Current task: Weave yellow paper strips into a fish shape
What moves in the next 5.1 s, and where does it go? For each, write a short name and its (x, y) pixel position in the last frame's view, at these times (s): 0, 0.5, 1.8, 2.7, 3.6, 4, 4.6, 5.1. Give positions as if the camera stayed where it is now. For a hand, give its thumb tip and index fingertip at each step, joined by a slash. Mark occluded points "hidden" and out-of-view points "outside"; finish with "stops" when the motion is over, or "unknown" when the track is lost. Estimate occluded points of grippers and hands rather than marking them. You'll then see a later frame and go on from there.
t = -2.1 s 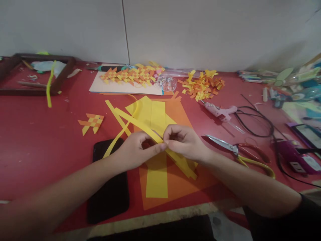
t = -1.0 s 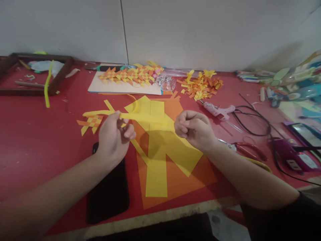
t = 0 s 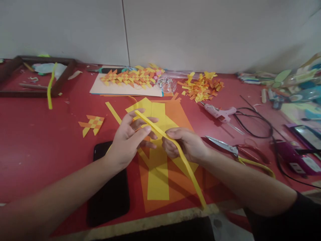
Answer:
long folded yellow paper strip: (173, 142) (186, 161) (173, 177) (171, 181) (171, 175) (171, 175) (171, 173) (169, 174)
left hand: (151, 126)/(144, 112) (153, 135)/(154, 131) (160, 139)/(158, 146) (159, 142)/(158, 148) (157, 139)/(155, 146) (160, 140)/(154, 148) (160, 138)/(153, 147) (161, 141)/(151, 151)
right hand: (167, 135)/(175, 147) (164, 133)/(158, 151) (161, 137)/(164, 141) (162, 142)/(165, 144) (163, 141)/(166, 144) (164, 140)/(168, 143) (165, 140)/(170, 144) (164, 142)/(174, 149)

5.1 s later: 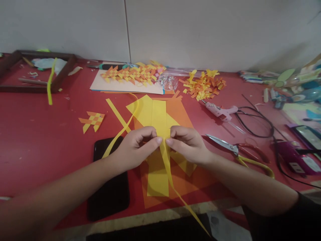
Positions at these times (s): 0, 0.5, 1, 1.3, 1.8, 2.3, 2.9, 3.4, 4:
long folded yellow paper strip: (169, 171) (172, 168) (167, 168) (168, 167) (166, 165) (176, 162) (167, 162) (168, 157) (168, 155)
right hand: (165, 139)/(174, 146) (167, 136)/(175, 144) (165, 139)/(174, 146) (167, 137)/(175, 144) (165, 140)/(171, 148) (166, 136)/(174, 143) (166, 138)/(173, 146) (167, 133)/(172, 145) (165, 134)/(172, 143)

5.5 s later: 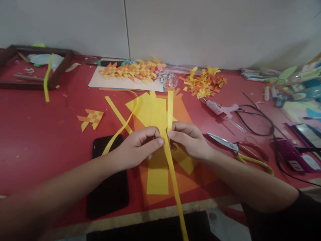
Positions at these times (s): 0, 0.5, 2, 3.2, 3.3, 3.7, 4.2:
long folded yellow paper strip: (168, 153) (166, 151) (164, 146) (164, 148) (164, 148) (164, 145) (162, 144)
left hand: (164, 141)/(158, 149) (162, 137)/(153, 146) (162, 136)/(150, 147) (160, 135)/(153, 149) (160, 134)/(153, 148) (160, 135)/(151, 147) (160, 136)/(150, 143)
right hand: (167, 133)/(171, 142) (166, 136)/(170, 142) (163, 140)/(173, 144) (164, 138)/(170, 145) (163, 138)/(171, 144) (165, 132)/(172, 141) (163, 138)/(172, 144)

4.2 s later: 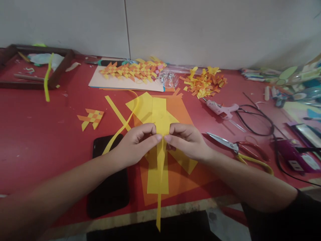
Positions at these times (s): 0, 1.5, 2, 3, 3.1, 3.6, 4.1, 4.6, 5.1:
long folded yellow paper strip: (162, 144) (165, 142) (164, 140) (164, 141) (163, 140) (165, 137) (164, 134) (164, 132) (164, 130)
left hand: (161, 136)/(150, 143) (164, 137)/(155, 147) (162, 135)/(152, 145) (163, 137)/(158, 146) (161, 134)/(158, 144) (164, 137)/(161, 147) (161, 133)/(157, 143) (165, 140)/(161, 148) (164, 138)/(157, 149)

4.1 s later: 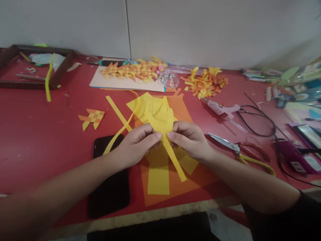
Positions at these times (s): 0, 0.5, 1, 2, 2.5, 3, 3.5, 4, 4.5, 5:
long folded yellow paper strip: (165, 134) (164, 133) (165, 131) (165, 127) (164, 127) (164, 126) (162, 125) (163, 125) (153, 118) (159, 123)
left hand: (162, 133)/(158, 143) (166, 140)/(162, 148) (165, 139)/(158, 149) (162, 135)/(155, 146) (165, 139)/(157, 154) (166, 138)/(163, 154) (162, 142)/(159, 151) (166, 143)/(164, 157) (161, 135)/(160, 148) (167, 151)/(162, 160)
right hand: (167, 133)/(174, 142) (166, 139)/(169, 145) (167, 140)/(173, 147) (167, 136)/(173, 144) (167, 138)/(176, 147) (167, 133)/(174, 142) (166, 140)/(176, 147) (166, 138)/(176, 146) (171, 131)/(176, 142) (164, 144)/(174, 145)

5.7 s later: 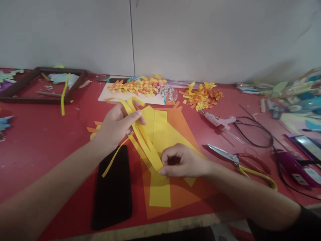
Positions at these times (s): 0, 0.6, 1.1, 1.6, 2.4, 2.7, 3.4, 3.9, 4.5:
long folded yellow paper strip: (143, 137) (132, 140) (140, 153) (140, 153) (140, 153) (140, 153) (140, 153) (136, 138) (132, 130)
wide yellow paper rectangle: (160, 151) (160, 151) (161, 156) (170, 149) (165, 138) (163, 127) (178, 145) (173, 139) (176, 143)
thin curved yellow paper strip: (120, 146) (120, 146) (120, 146) (120, 146) (120, 146) (120, 146) (120, 146) (120, 146) (101, 161)
left hand: (143, 111)/(140, 107) (132, 117)/(124, 104) (150, 135)/(148, 134) (156, 144)/(158, 137) (139, 113)/(140, 110) (142, 119)/(141, 121) (158, 140)/(157, 132) (141, 131)/(129, 129) (132, 130)/(129, 135)
right hand: (159, 177)/(169, 172) (160, 153)/(162, 154) (164, 141)/(164, 127) (172, 136)/(170, 117) (174, 139)/(169, 128) (188, 123)/(184, 119) (164, 150)/(160, 142) (163, 149)/(160, 134) (162, 153)/(160, 130)

